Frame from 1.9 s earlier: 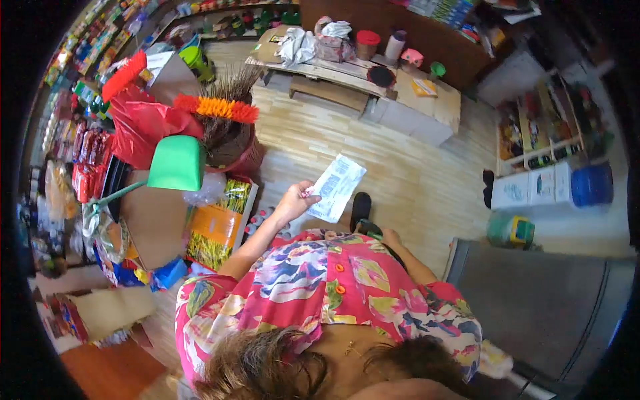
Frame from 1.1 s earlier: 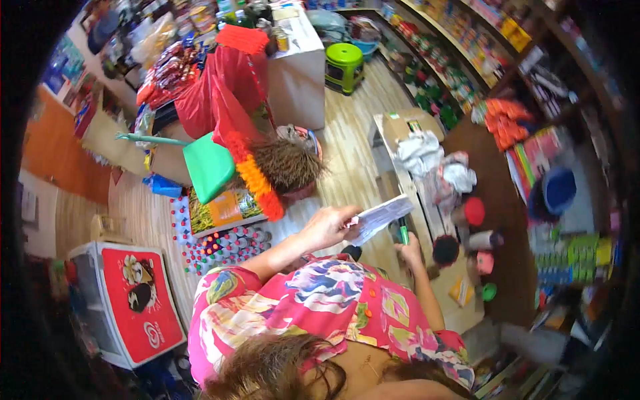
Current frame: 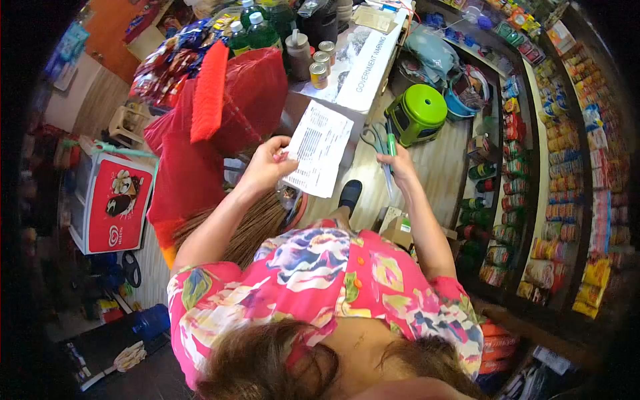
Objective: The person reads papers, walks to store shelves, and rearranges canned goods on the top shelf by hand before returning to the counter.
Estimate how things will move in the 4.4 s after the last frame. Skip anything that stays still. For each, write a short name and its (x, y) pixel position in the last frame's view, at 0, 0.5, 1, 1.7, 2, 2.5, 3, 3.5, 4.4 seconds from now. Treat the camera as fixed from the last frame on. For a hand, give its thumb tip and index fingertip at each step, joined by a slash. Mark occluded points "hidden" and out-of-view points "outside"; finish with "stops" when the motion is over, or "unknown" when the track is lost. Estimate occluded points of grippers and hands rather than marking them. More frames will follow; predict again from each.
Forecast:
white printed paper slip: (318, 149) (356, 62) (374, 36) (396, 17) stops
scissors and green marker: (385, 148) (380, 60) (389, 24) (379, 25) (386, 16) stops
left hand: (297, 163)/(297, 148) (342, 87)/(337, 76) (361, 60)/(353, 52) (374, 34)/(361, 27) (387, 65)/(379, 52) (411, 104)/(407, 106) (396, 96)/(402, 92) (416, 100)/(419, 99) (412, 58)/(406, 53)
right hand: (378, 156)/(381, 149) (373, 69)/(374, 65) (386, 30)/(388, 27) (381, 30)/(384, 27) (388, 26)/(384, 18) (405, 76)/(404, 75) (415, 85)/(409, 85) (414, 89)/(407, 86) (411, 19)/(416, 14)

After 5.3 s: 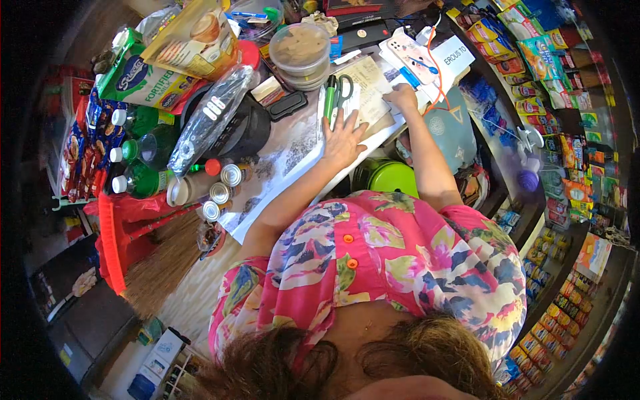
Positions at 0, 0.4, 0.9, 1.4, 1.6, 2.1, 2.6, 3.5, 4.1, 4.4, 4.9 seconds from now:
large cream handwritten list: (370, 84) (367, 84) (406, 72) (392, 81) (334, 120) (208, 268) (169, 319) (192, 289) (186, 263) (191, 245) (190, 242)
small brown handwritten cardboard lists: (378, 118) (377, 114) (418, 91) (419, 116) (378, 154) (247, 282) (194, 328) (226, 297) (218, 271) (225, 256) (225, 253)
left hand: (365, 148)/(368, 124) (368, 141)/(366, 118) (381, 124)/(373, 101) (382, 120)/(372, 94) (311, 132)/(324, 121) (243, 297)/(232, 278) (210, 342)/(192, 330) (234, 315)/(214, 304) (223, 297)/(205, 285) (228, 285)/(210, 270) (228, 285)/(208, 269)
right hand: (383, 95)/(395, 91) (374, 102)/(386, 84) (428, 80)/(425, 57) (447, 116)/(443, 84) (412, 143)/(392, 104) (240, 254)/(214, 229) (213, 320)/(184, 287) (251, 285)/(224, 257) (246, 249)/(227, 226) (256, 233)/(238, 206) (254, 231)/(236, 204)

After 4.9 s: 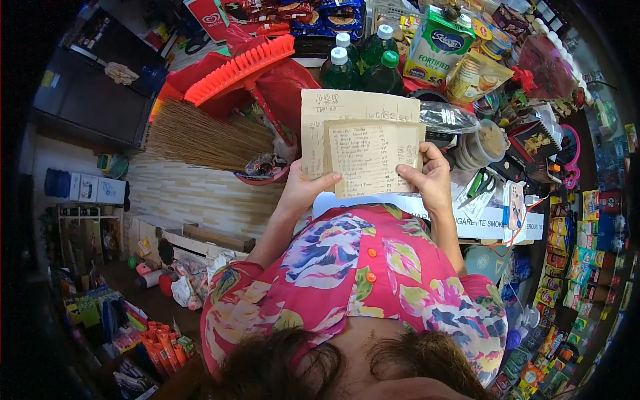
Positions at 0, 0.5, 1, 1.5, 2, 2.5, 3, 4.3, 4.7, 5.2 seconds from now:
large cream handwritten list: (359, 132) (346, 137) (348, 137) (359, 139) (359, 141) stops
small brown handwritten cardboard lists: (374, 158) (361, 163) (365, 161) (373, 164) (373, 166) (373, 166) (372, 167) stops
left hand: (338, 176)/(338, 156) (325, 178)/(328, 157) (330, 176)/(333, 155) (341, 176)/(343, 155) (341, 175)/(344, 154) (341, 176)/(341, 156) (340, 176)/(342, 156) (339, 179)/(342, 158) stops

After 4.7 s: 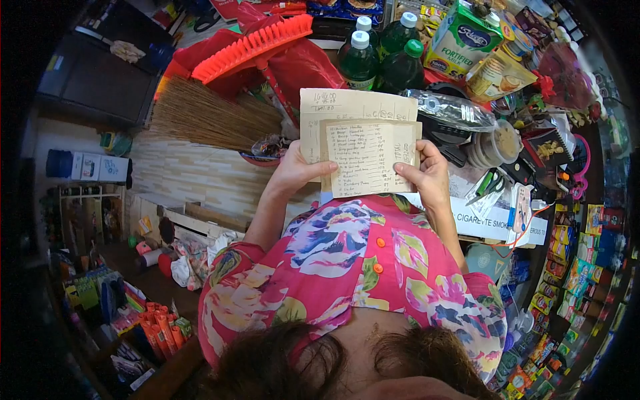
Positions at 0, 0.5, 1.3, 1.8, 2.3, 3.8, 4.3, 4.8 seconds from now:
large cream handwritten list: (358, 131) (357, 131) (247, 103) (331, 144) (358, 148) (352, 121) (350, 115) (349, 132)
small brown handwritten cardboard lists: (370, 158) (370, 158) (279, 121) (350, 168) (373, 173) (389, 153) (441, 158) (382, 153)
left hand: (335, 165)/(339, 146) (336, 166)/(340, 146) (245, 152)/(239, 133) (318, 181)/(317, 163) (342, 184)/(340, 160) (326, 142)/(334, 131) (328, 148)/(325, 117) (319, 124)/(310, 99)
right hand: (397, 166)/(404, 147) (396, 166)/(403, 147) (402, 162)/(402, 150) (408, 156)/(404, 153) (401, 174)/(405, 164) (422, 155)/(425, 150) (454, 157)/(459, 133) (410, 155)/(414, 149)

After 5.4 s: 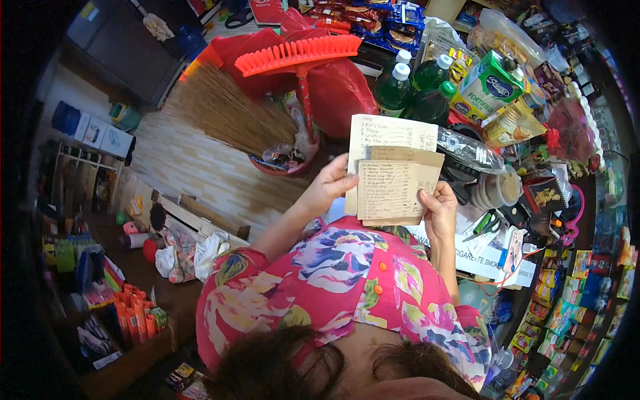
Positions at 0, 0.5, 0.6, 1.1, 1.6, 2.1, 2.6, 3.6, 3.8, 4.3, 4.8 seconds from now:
large cream handwritten list: (391, 158) (384, 153) (381, 153) (381, 151) (380, 152) (382, 152) (383, 151) (384, 152) (383, 154) (382, 155) (375, 160)
small brown handwritten cardboard lists: (399, 186) (390, 189) (386, 191) (386, 190) (382, 190) (380, 189) (381, 187) (383, 191) (383, 192) (382, 192) (373, 199)
left hand: (355, 176)/(365, 156) (348, 166)/(361, 160) (346, 163)/(360, 157) (348, 163)/(361, 156) (355, 173)/(360, 159) (359, 179)/(358, 157) (360, 175)/(356, 147) (360, 183)/(358, 144) (350, 176)/(357, 145) (350, 175)/(358, 153) (334, 178)/(342, 159)
right hand: (421, 191)/(428, 187) (412, 197)/(416, 193) (412, 196)/(415, 194) (411, 193)/(410, 188) (410, 194)/(407, 188) (404, 195)/(404, 187) (417, 191)/(407, 185) (407, 194)/(405, 184) (407, 194)/(405, 184) (408, 195)/(406, 187) (395, 207)/(395, 197)

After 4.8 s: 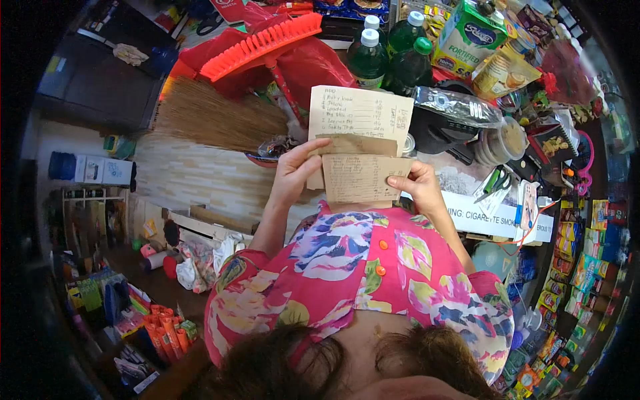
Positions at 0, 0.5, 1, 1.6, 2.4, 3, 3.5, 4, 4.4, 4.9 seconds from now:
large cream handwritten list: (359, 135) (277, 122) (296, 140) (330, 168) (350, 144) (365, 125) (370, 118) stops
small brown handwritten cardboard lists: (365, 175) (459, 124) (462, 130) (377, 182) (371, 195) (377, 183) (377, 175) (374, 173) (375, 176) (376, 179)
left hand: (320, 162)/(324, 141) (254, 152)/(243, 130) (281, 169)/(267, 145) (317, 198)/(297, 168) (323, 174)/(307, 145) (335, 148)/(322, 115) (338, 139)/(326, 107) (334, 141)/(324, 110) (338, 142)/(325, 109) (339, 143)/(324, 110)
right hand: (389, 180)/(388, 169) (479, 145)/(482, 128) (480, 146)/(479, 128) (402, 181)/(397, 162) (393, 191)/(394, 182) (402, 184)/(405, 175) (403, 177)/(406, 167) (402, 174)/(403, 169) stops

